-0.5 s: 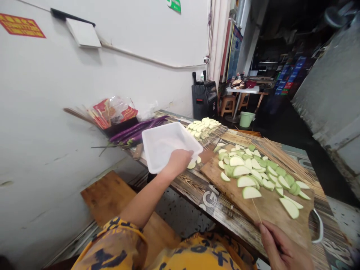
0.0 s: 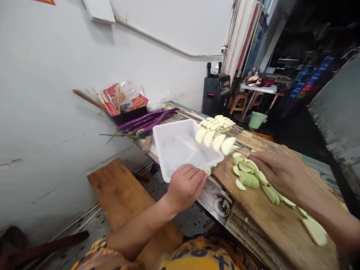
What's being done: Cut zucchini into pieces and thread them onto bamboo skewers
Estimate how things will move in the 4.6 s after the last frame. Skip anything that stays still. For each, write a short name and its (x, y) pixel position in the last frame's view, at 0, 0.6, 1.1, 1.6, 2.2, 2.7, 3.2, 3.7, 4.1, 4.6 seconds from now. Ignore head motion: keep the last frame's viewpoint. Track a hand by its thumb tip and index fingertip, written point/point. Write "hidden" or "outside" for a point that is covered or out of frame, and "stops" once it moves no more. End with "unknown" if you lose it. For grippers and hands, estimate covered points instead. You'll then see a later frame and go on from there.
bamboo skewer with zucchini slices: (220, 143) (174, 143) (170, 150) stops
bamboo skewer: hidden hidden hidden hidden hidden hidden hidden (285, 239) (302, 256) (301, 254)
zucchini slice: hidden hidden hidden hidden hidden hidden (277, 194) (280, 199) (292, 217) (289, 211)
left hand: (204, 177)/(205, 175) (183, 176)/(187, 170) (184, 174)/(188, 170) (185, 179)/(195, 175) (275, 204)/(279, 197) (273, 204)/(268, 195) (277, 191)/(275, 189) (275, 196)/(280, 199) (287, 212)/(294, 216) (284, 205)/(289, 209)
right hand: (252, 161)/(247, 161) (178, 156)/(182, 155) (170, 168)/(172, 164) (258, 155)/(255, 157) (322, 197)/(324, 194) (296, 180)/(299, 178) unknown

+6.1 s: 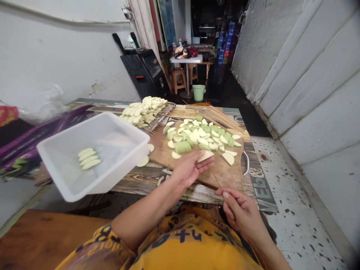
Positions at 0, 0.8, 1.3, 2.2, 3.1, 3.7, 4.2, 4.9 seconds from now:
bamboo skewer: (215, 178) (214, 174) (216, 164) (214, 171) (208, 175) (208, 176) (208, 176) (206, 173)
zucchini slice: (206, 156) (209, 158) (219, 169) (217, 178) (215, 187) (215, 187) (215, 187) (212, 185)
zucchini slice: (176, 155) (176, 155) (176, 155) (177, 156) (194, 153) (194, 155) (196, 156) (198, 155)
left hand: (203, 152)/(206, 153) (206, 154)/(209, 155) (218, 165)/(220, 168) (181, 161)/(178, 154) (193, 156)/(194, 152) (192, 155)/(193, 154) (194, 156)/(195, 154) (197, 153)/(197, 155)
right hand: (223, 192)/(215, 191) (222, 185)/(216, 188) (219, 174)/(216, 181) (222, 190)/(215, 187) (221, 201)/(213, 195) (221, 202)/(214, 197) (221, 202)/(213, 197) (217, 199)/(209, 195)

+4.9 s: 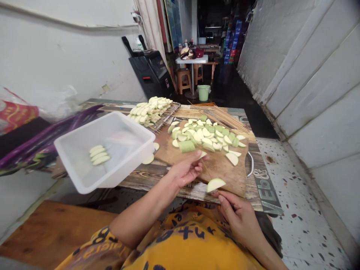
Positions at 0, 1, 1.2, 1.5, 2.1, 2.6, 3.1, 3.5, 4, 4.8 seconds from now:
bamboo skewer: (209, 173) (211, 170) (212, 171) (219, 167) (234, 169) (220, 173) (219, 174) (218, 174) (217, 173) (216, 172)
zucchini slice: (215, 184) (217, 182) (217, 182) (221, 178) (237, 179) (227, 186) (225, 187) (225, 187) (224, 186) (222, 185)
zucchini slice: (201, 154) (207, 160) (209, 162) (219, 168) (234, 169) (222, 176) (220, 177) (219, 176) (218, 175) (217, 175)
zucchini slice: hidden hidden hidden hidden hidden (208, 150) (208, 151) (208, 152) (209, 155) (209, 157)
left hand: (200, 152)/(201, 155) (205, 157)/(209, 160) (209, 160)/(213, 164) (219, 163)/(223, 168) (210, 149)/(210, 150) (204, 149)/(205, 148) (204, 150)/(206, 149) (206, 151)/(208, 150) (208, 153)/(209, 152) (208, 152)/(208, 154)
right hand: (220, 199)/(212, 195) (221, 197)/(214, 193) (222, 196)/(215, 192) (226, 192)/(220, 188) (240, 194)/(235, 188) (232, 202)/(226, 196) (231, 203)/(224, 197) (230, 202)/(223, 196) (229, 201)/(222, 196) (227, 200)/(220, 197)

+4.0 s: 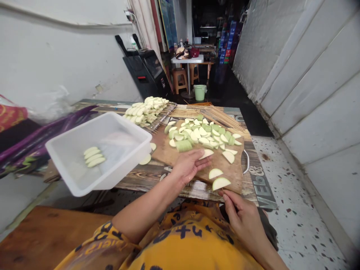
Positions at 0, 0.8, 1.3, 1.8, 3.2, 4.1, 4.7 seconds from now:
zucchini slice: (206, 154) (206, 155) (207, 156) (214, 163) (217, 167) stops
left hand: (205, 151)/(206, 151) (205, 151)/(205, 152) (205, 152)/(207, 154) (212, 157)/(213, 160) (208, 150)/(211, 151) (209, 150)/(211, 150) (212, 154)/(215, 155)
right hand: (226, 198)/(219, 193) (224, 196)/(217, 194) (224, 195)/(217, 192) (225, 194)/(219, 190) (232, 200)/(225, 194) stops

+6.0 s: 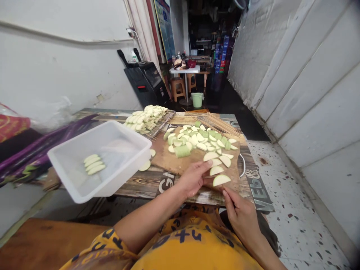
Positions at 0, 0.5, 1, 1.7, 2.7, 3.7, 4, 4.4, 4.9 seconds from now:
bamboo skewer: (217, 170) (214, 168) (212, 170) (213, 173) (212, 172) (210, 173) (216, 171) (181, 158) (107, 146)
zucchini slice: (221, 180) (215, 171) (214, 176) (214, 175) (214, 176) (211, 177) (218, 175) (184, 161) (107, 146)
zucchini slice: (217, 170) (212, 162) (211, 167) (213, 167) (210, 168) (208, 170) (214, 168) (178, 156) (104, 145)
zucchini slice: (215, 162) (208, 155) (207, 160) (208, 160) (209, 160) (205, 163) (211, 162) (173, 150) (103, 144)
zucchini slice: (211, 156) (205, 149) (204, 154) (205, 153) (204, 154) (204, 156) (208, 156) (169, 145) (100, 144)
left hand: (213, 159)/(216, 162) (207, 159)/(209, 158) (210, 163)/(212, 164) (211, 163)/(214, 163) (206, 158)/(209, 158) (205, 151)/(207, 155) (179, 145)/(178, 141) (172, 172)/(176, 166) (173, 174)/(174, 174)
right hand: (226, 194)/(221, 189) (222, 196)/(216, 190) (221, 200)/(215, 190) (221, 199)/(215, 189) (221, 200)/(216, 191) (220, 200)/(215, 192) (225, 198)/(221, 191) (194, 182)/(181, 173) (104, 151)/(109, 146)

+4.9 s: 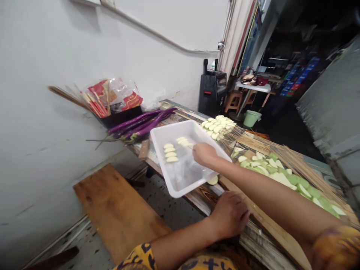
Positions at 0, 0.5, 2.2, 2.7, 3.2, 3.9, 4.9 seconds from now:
bamboo skewer: (187, 144) (185, 152) stops
zucchini slice: (187, 144) (185, 152) stops
bamboo skewer: hidden hidden hidden (288, 224) (300, 226) stops
zucchini slice: hidden hidden hidden (270, 187) (278, 191) (277, 190) (275, 189)
left hand: (249, 214)/(248, 213) (248, 214)/(251, 213) (255, 194)/(260, 180) (266, 181)/(275, 183) (271, 185)/(280, 188) (271, 185)/(277, 185) (270, 184)/(276, 183)

